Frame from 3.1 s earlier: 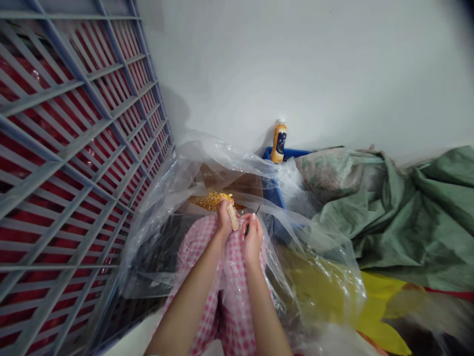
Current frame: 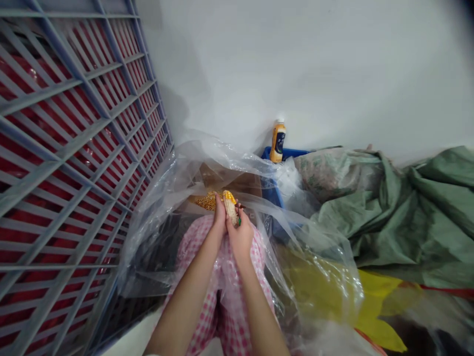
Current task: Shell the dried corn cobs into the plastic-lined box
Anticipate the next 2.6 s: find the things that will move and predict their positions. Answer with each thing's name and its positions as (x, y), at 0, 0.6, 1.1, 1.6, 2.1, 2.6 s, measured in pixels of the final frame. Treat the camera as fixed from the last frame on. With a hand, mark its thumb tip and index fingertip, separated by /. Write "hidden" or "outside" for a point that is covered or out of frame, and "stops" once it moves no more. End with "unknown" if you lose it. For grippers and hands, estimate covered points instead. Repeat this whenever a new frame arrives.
left hand: (215, 192)/(232, 198) (224, 193)/(231, 202) (226, 194)/(229, 203) unknown
right hand: (231, 217)/(235, 207) (237, 216)/(236, 211) stops

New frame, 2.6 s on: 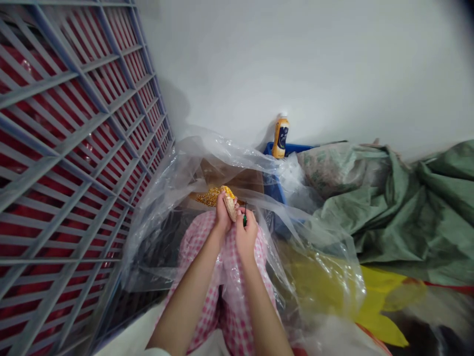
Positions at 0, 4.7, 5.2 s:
green-handled screwdriver: (245, 217) hidden (246, 232)
left hand: (224, 191)/(231, 200) (236, 196)/(230, 200) (235, 193)/(231, 200)

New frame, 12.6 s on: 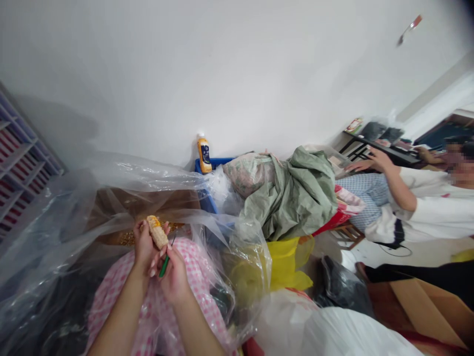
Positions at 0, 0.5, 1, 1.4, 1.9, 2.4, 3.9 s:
dried corn cob: (157, 232) (157, 231) (157, 231) (160, 231) (165, 230) stops
green-handled screwdriver: (166, 263) (167, 254) (168, 246) (170, 244) (175, 246) stops
right hand: (169, 245)/(162, 255) (179, 233)/(176, 245) (153, 246)/(161, 237) (159, 243)/(160, 242) (164, 242)/(166, 240) (165, 240)/(168, 240) (166, 240)/(167, 236)

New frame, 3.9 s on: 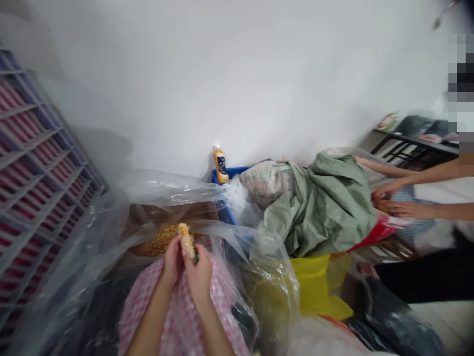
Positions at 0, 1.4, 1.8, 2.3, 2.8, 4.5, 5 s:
left hand: (183, 236)/(188, 237) (183, 237)/(180, 227) (183, 237)/(180, 231) (177, 235)/(181, 235) (180, 237)/(182, 235) unknown

